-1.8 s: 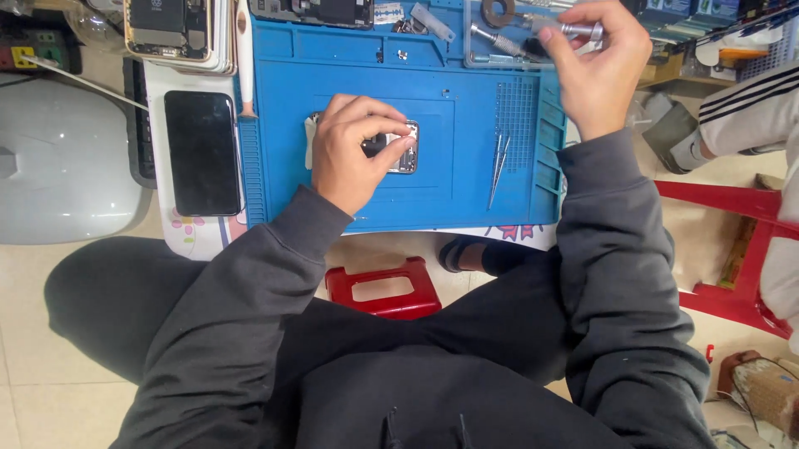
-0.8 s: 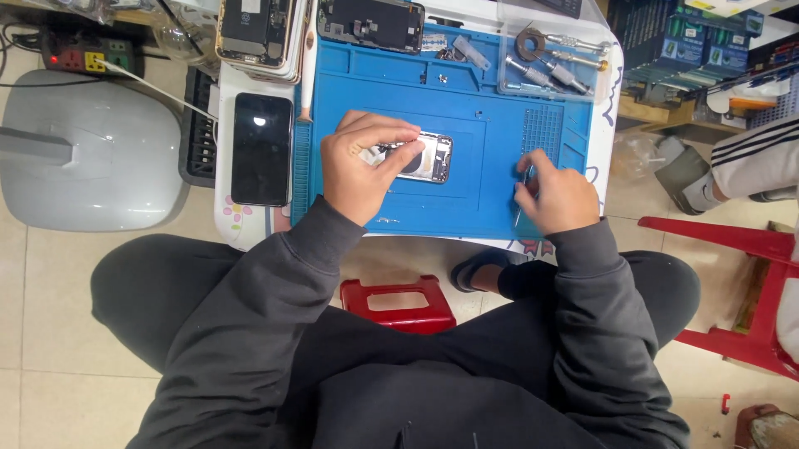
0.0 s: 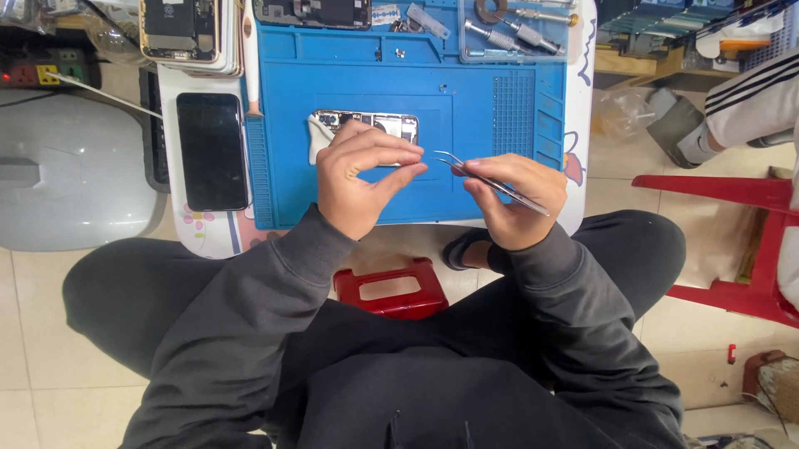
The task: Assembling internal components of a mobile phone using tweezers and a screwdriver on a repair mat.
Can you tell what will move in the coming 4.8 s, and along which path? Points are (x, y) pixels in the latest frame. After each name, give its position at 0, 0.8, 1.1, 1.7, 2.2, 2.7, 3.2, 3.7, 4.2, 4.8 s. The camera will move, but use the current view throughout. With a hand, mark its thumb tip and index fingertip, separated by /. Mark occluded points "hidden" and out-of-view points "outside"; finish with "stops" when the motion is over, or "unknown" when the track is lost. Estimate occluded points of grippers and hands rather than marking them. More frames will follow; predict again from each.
curved metal tweezers: (494, 185) (482, 185) (482, 185) (499, 180) (504, 173) (443, 146) (427, 136) (458, 115) (446, 135) (432, 140)
left hand: (425, 161)/(422, 160) (429, 162)/(429, 163) (433, 165)/(434, 158) (416, 161)/(399, 134) (411, 165)/(400, 135) (409, 166)/(399, 133) (407, 164)/(400, 129) (417, 164)/(401, 134) (409, 166)/(397, 137) (409, 166)/(398, 139)
right hand: (461, 175)/(464, 167) (451, 178)/(447, 181) (453, 178)/(450, 183) (480, 180)/(480, 173) (483, 174)/(484, 164) (430, 143)/(422, 139) (421, 149)/(414, 136) (450, 120)/(442, 92) (442, 141)/(443, 115) (420, 142)/(418, 143)

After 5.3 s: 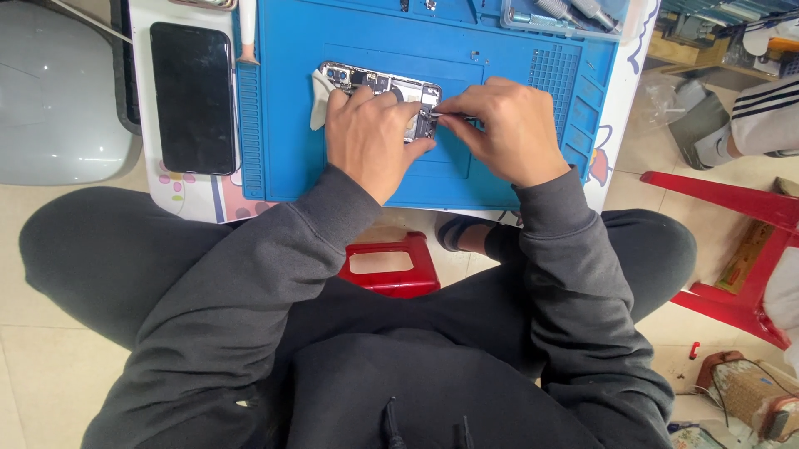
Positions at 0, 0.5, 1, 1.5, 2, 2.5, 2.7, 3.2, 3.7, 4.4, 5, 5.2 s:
curved metal tweezers: (466, 118) (457, 120) (453, 125) (466, 110) (477, 99) (549, 127) (521, 147) (495, 146) (493, 142) (523, 116) (539, 105) (532, 115)
small black speaker module: hidden hidden hidden (432, 96) (434, 99) (505, 130) (480, 154) (465, 153) stops
left hand: (434, 140)/(415, 111) (433, 141)/(416, 109) (432, 143)/(418, 108) (435, 142)/(424, 111) (436, 144)/(422, 112) (428, 144)/(425, 118) (430, 144)/(425, 117) (428, 145)/(428, 116) (435, 145)/(429, 106) (434, 146)/(429, 101) (433, 151)/(435, 81) (432, 149)/(436, 83)
right hand: (446, 113)/(439, 109) (445, 110)/(442, 114) (438, 111)/(441, 117) (440, 113)/(441, 88) (444, 101)/(449, 105) (512, 124)/(511, 109) (488, 151)/(484, 134) (469, 146)/(466, 139) (467, 144)/(467, 136) (497, 114)/(503, 95) (538, 95)/(524, 90) (511, 103)/(514, 79)

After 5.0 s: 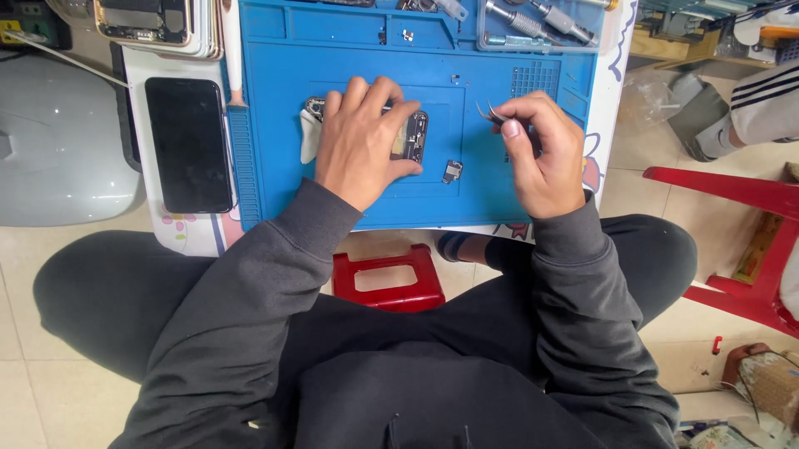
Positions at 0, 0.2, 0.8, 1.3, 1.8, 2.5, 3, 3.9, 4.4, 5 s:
curved metal tweezers: (514, 125) (509, 133) (520, 157) (532, 179) (470, 216) (434, 227) (435, 223) (482, 190) (561, 174) (533, 178)
left hand: (420, 170)/(416, 105) (419, 169)/(416, 107) (420, 167)/(413, 102) (419, 163)/(414, 99) (412, 151)/(405, 99) (382, 142)/(392, 109) (388, 146)/(395, 112) (426, 175)/(420, 174) (428, 150)/(430, 152) (433, 148)/(428, 152)
right hand: (511, 116)/(499, 110) (488, 123)/(488, 101) (506, 153)/(507, 147) (544, 159)/(540, 139) (454, 211)/(443, 202) (411, 219)/(416, 212) (411, 215)/(415, 210) (454, 177)/(453, 177) (549, 158)/(543, 148) (571, 161)/(551, 134)

